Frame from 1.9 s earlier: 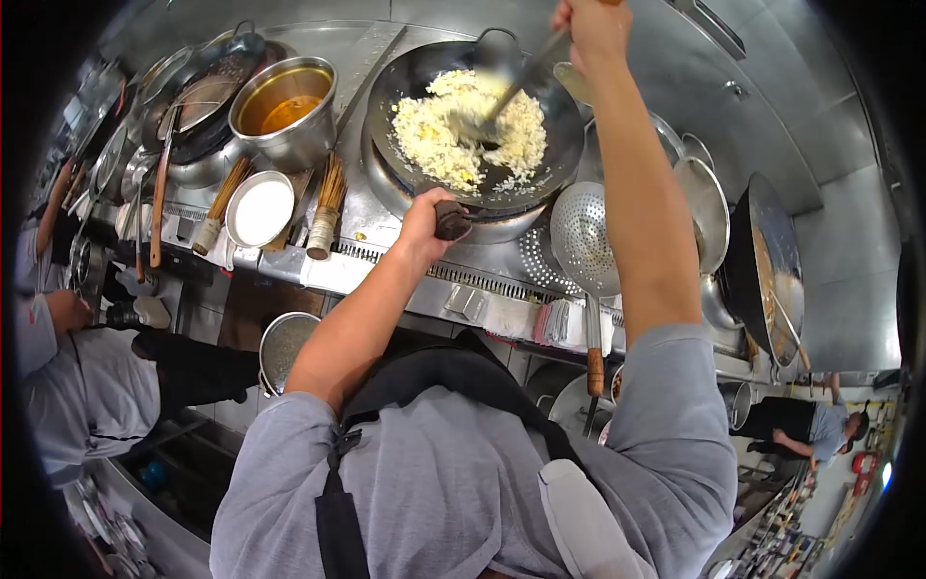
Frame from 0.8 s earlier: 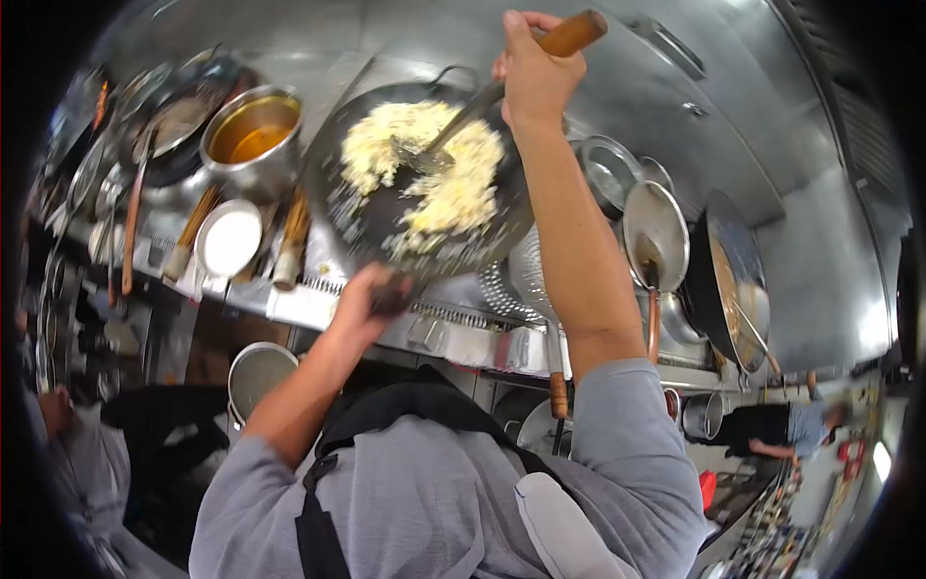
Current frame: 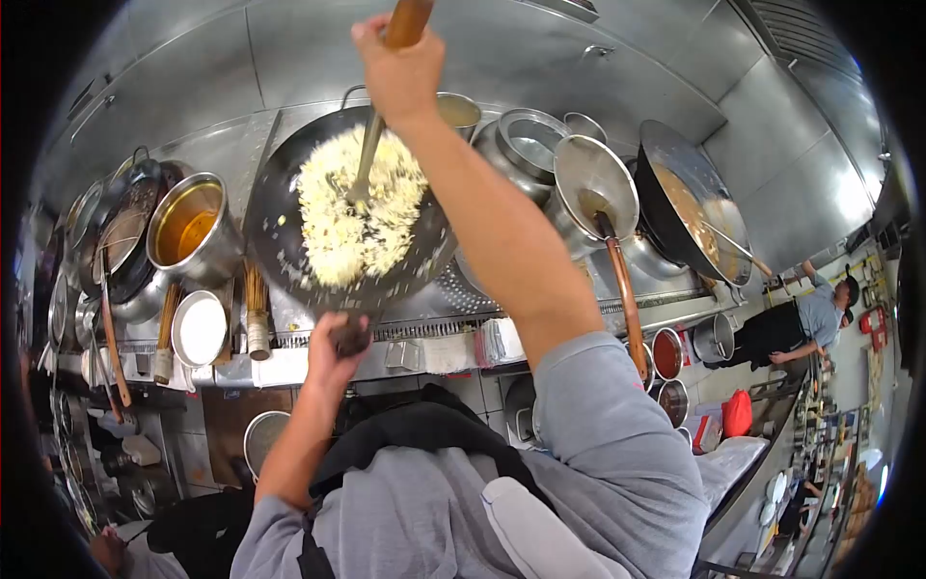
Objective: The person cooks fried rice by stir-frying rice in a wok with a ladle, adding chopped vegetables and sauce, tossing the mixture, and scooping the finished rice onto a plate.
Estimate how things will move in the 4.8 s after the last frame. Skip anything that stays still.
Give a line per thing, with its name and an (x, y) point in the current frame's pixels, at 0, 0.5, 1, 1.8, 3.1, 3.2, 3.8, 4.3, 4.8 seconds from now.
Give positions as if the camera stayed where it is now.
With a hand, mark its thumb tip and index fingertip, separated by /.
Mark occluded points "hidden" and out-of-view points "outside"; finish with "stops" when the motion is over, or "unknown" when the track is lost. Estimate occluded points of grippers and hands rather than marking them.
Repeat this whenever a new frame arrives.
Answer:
black wok of fried rice: (354, 210) (362, 225) (364, 188) (357, 192) (361, 191) (359, 191) (358, 191) (358, 189) (353, 230)
steel ladle with wooden handle: (379, 116) (395, 83) (369, 138) (350, 153) (391, 97) (380, 83) (367, 109) (435, 79) (374, 118)
folded dark brown cloth: (349, 337) (357, 365) (362, 287) (360, 288) (359, 289) (358, 288) (357, 288) (357, 286) (349, 364)
left hand: (338, 315)/(346, 313) (352, 343)/(355, 343) (353, 268)/(357, 268) (349, 267)/(354, 268) (347, 267)/(353, 268) (348, 267)/(354, 268) (348, 266)/(352, 268) (346, 266)/(350, 266) (334, 341)/(339, 339)
right hand: (360, 25)/(374, 33) outside (333, 71)/(350, 64) (318, 97)/(334, 94) outside (387, 8)/(402, 12) (335, 40)/(351, 39) (455, 5)/(464, 8) (389, 22)/(400, 29)

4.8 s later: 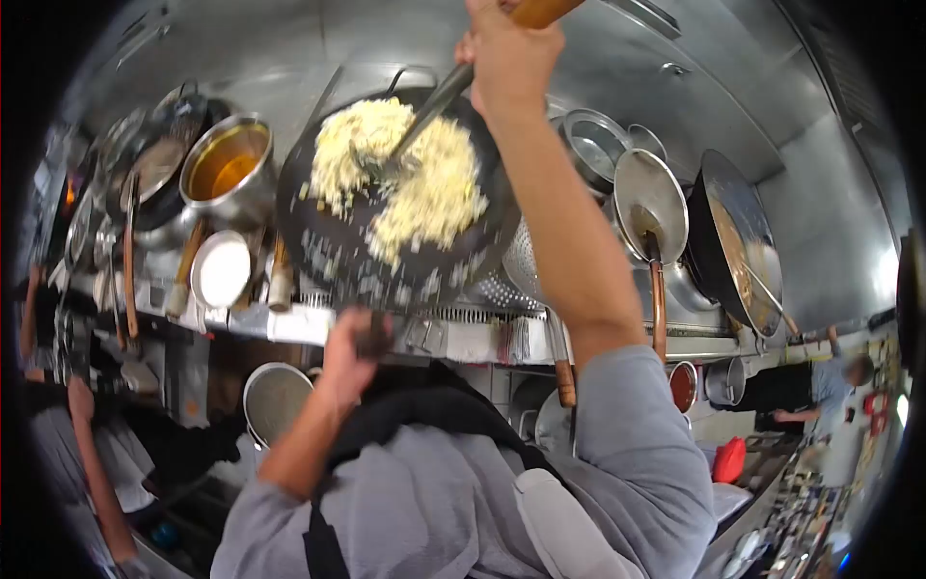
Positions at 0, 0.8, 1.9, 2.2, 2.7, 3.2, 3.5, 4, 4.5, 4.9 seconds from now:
black wok of fried rice: (399, 198) (404, 188) (415, 158) stops
steel ladle with wooden handle: (449, 90) (455, 64) (450, 236) (440, 253) stops
folded dark brown cloth: (372, 337) (372, 331) (386, 259) (330, 396) outside outside outside outside outside (269, 571)
small steel bowl: hidden hidden hidden hidden outside outside outside outside outside (205, 487)
left hand: (361, 311)/(367, 309) (371, 307)/(374, 304) (378, 230)/(388, 235) (328, 393)/(343, 376) (422, 570)/(418, 574) outside outside outside outside (286, 570)/(231, 555)
right hand: outside/(498, 2) outside (484, 280)/(505, 265) (462, 410)/(469, 375) (469, 397)/(477, 362) (418, 439)/(421, 415) (369, 475)/(371, 460) (341, 498)/(338, 486) outside (259, 510)/(252, 499)

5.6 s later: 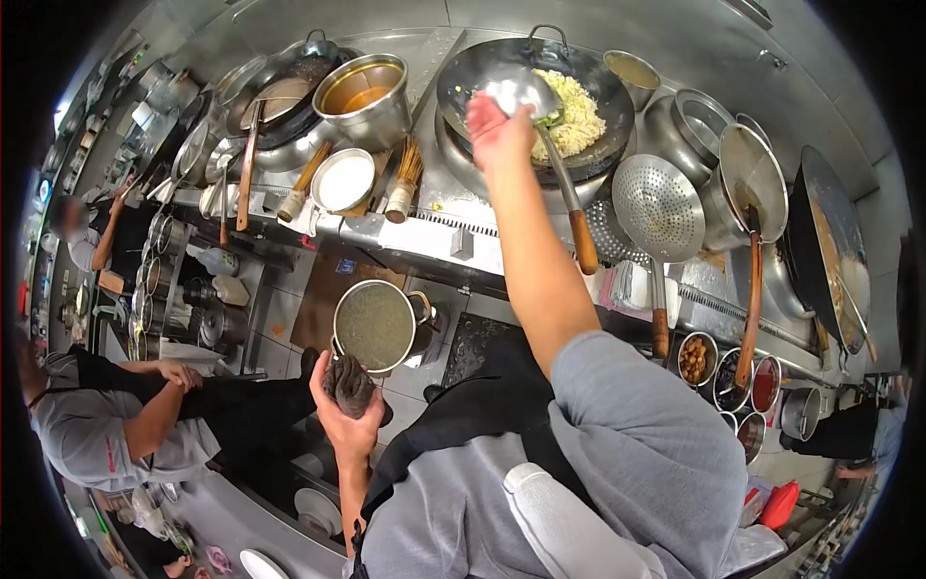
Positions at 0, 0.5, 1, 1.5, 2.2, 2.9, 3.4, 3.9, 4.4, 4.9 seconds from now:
folded dark brown cloth: (349, 385) (322, 453) (231, 513) (343, 391) (476, 227) (515, 177) (493, 240) (577, 420) (677, 499) (606, 400)
small steel bowl: (521, 98) (267, 439) (218, 538) hidden hidden hidden hidden hidden hidden hidden
squeeze bottle of dark sauce: hidden hidden hidden hidden hidden (664, 565) (664, 565) (661, 569) outside (715, 360)
left hand: (371, 391)/(324, 352) (338, 463)/(296, 444) (237, 507)/(221, 515) (334, 383)/(355, 376) (470, 201)/(485, 206) (514, 152)/(523, 157) (499, 218)/(515, 226) (577, 430)/(594, 412) (680, 505)/(698, 488) (604, 402)/(649, 394)
right hand: (530, 101)/(491, 96) (308, 428)/(292, 420) (327, 445)/(307, 434) (568, 414)/(567, 424) (597, 399)/(595, 397) (551, 447)/(548, 445) (626, 571)/outside (659, 554)/(667, 570) outside (701, 376)/(763, 319)

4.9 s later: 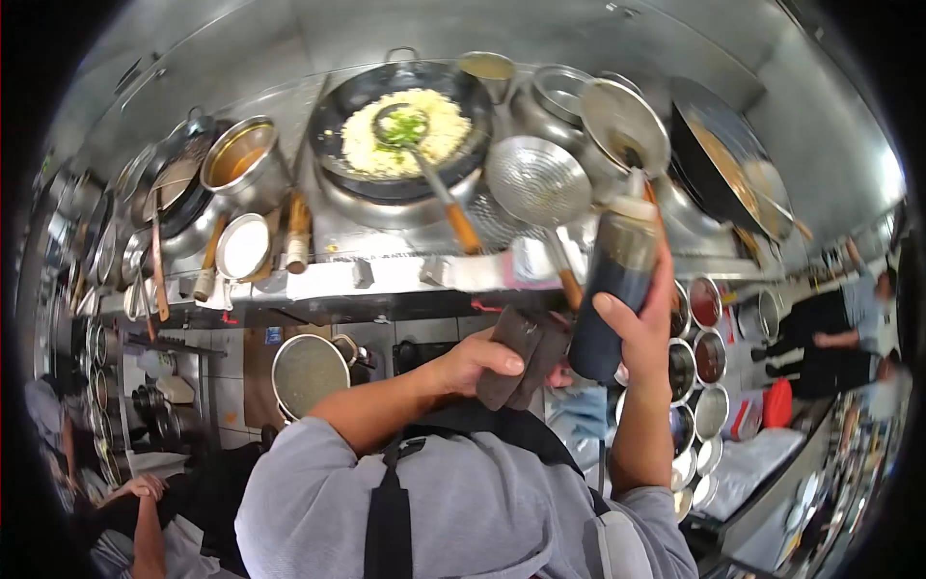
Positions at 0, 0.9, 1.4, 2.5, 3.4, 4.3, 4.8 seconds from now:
folded dark brown cloth: (521, 358) (363, 267) (444, 334) (458, 344) (388, 188) (381, 216) (377, 215)
squeeze bottle of dark sauce: (615, 282) (503, 166) (720, 451) (669, 511) (669, 511) hidden hidden
left hand: (517, 359)/(563, 339) (358, 266)/(386, 265) (452, 338)/(468, 324) (458, 324)/(470, 331) (383, 163)/(397, 173) (376, 198)/(385, 201) (374, 197)/(380, 201)
right hand: (598, 297)/(648, 228) (475, 145)/(503, 123) (730, 435)/(761, 437) (761, 484)/(760, 479) (515, 405)/(512, 414) (493, 317)/(492, 320) (494, 317)/(490, 318)

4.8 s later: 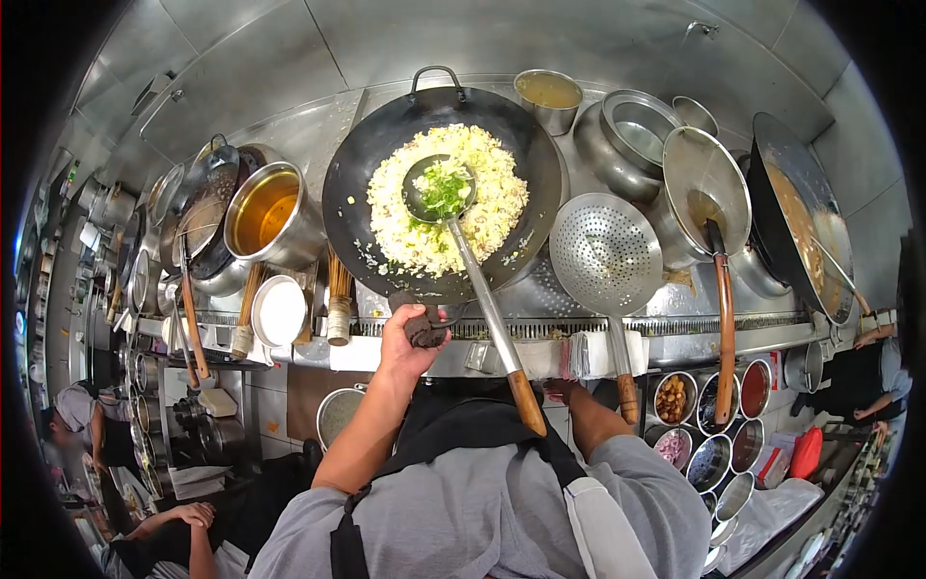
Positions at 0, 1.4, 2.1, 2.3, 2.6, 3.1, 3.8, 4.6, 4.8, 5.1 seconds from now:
black wok of fried rice: (441, 195) (442, 193) (442, 194) (443, 186) (447, 178) (436, 207) (444, 194) (449, 193) (441, 222) (446, 180)
steel ladle with wooden handle: (480, 289) (480, 289) (480, 289) (480, 289) (480, 289) (443, 102) (436, 134) (433, 132) (454, 59) (442, 50)
folded dark brown cloth: (421, 326) (423, 325) (423, 323) (424, 308) (431, 295) (414, 349) (423, 315) (427, 315) (420, 368) (427, 293)
left hand: (417, 305)/(424, 306) (418, 306)/(429, 304) (419, 299)/(423, 301) (420, 282)/(424, 284) (424, 272)/(431, 273) (404, 330)/(410, 330) (414, 294)/(421, 293) (416, 291)/(423, 293) (413, 346)/(420, 341) (420, 268)/(425, 271)
right hand: (543, 381)/(540, 380) (540, 379)/(540, 381) (541, 379)/(542, 381) (535, 393)/(537, 395) (495, 350)/(512, 316) outside (362, 44)/(388, 41) (366, 32)/(392, 30) outside outside

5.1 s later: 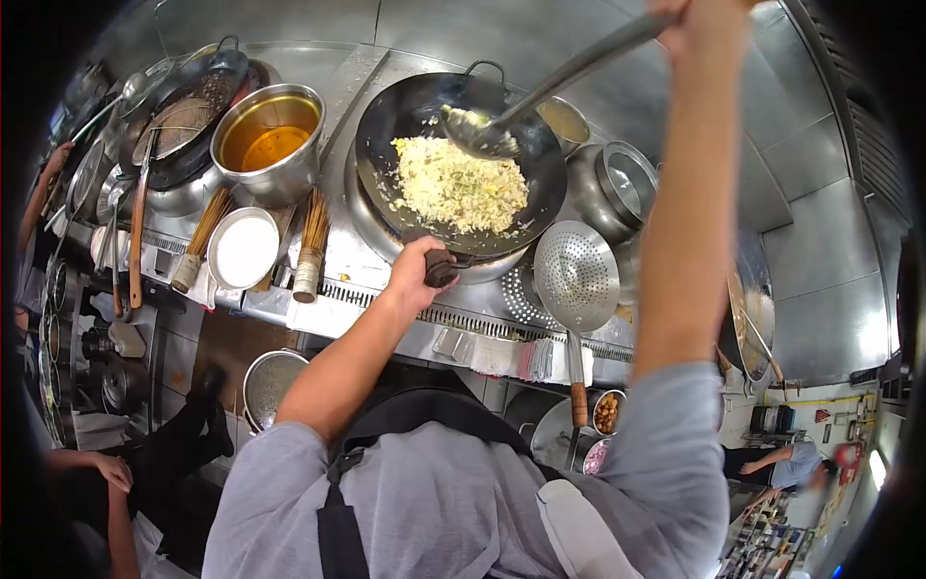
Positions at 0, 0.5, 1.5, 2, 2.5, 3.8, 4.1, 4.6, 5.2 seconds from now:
steel ladle with wooden handle: (579, 69) (585, 90) (524, 129) (591, 90) (517, 130) (530, 74) (562, 134) (487, 113) (549, 113)
right hand: outside (646, 26)/(650, 32) (556, 18)/(568, 24) (666, 33)/(667, 38) (530, 56)/(541, 59) (567, 5)/(578, 11) (568, 22)/(580, 23) (463, 34)/(478, 34) (583, 15)/(587, 18)

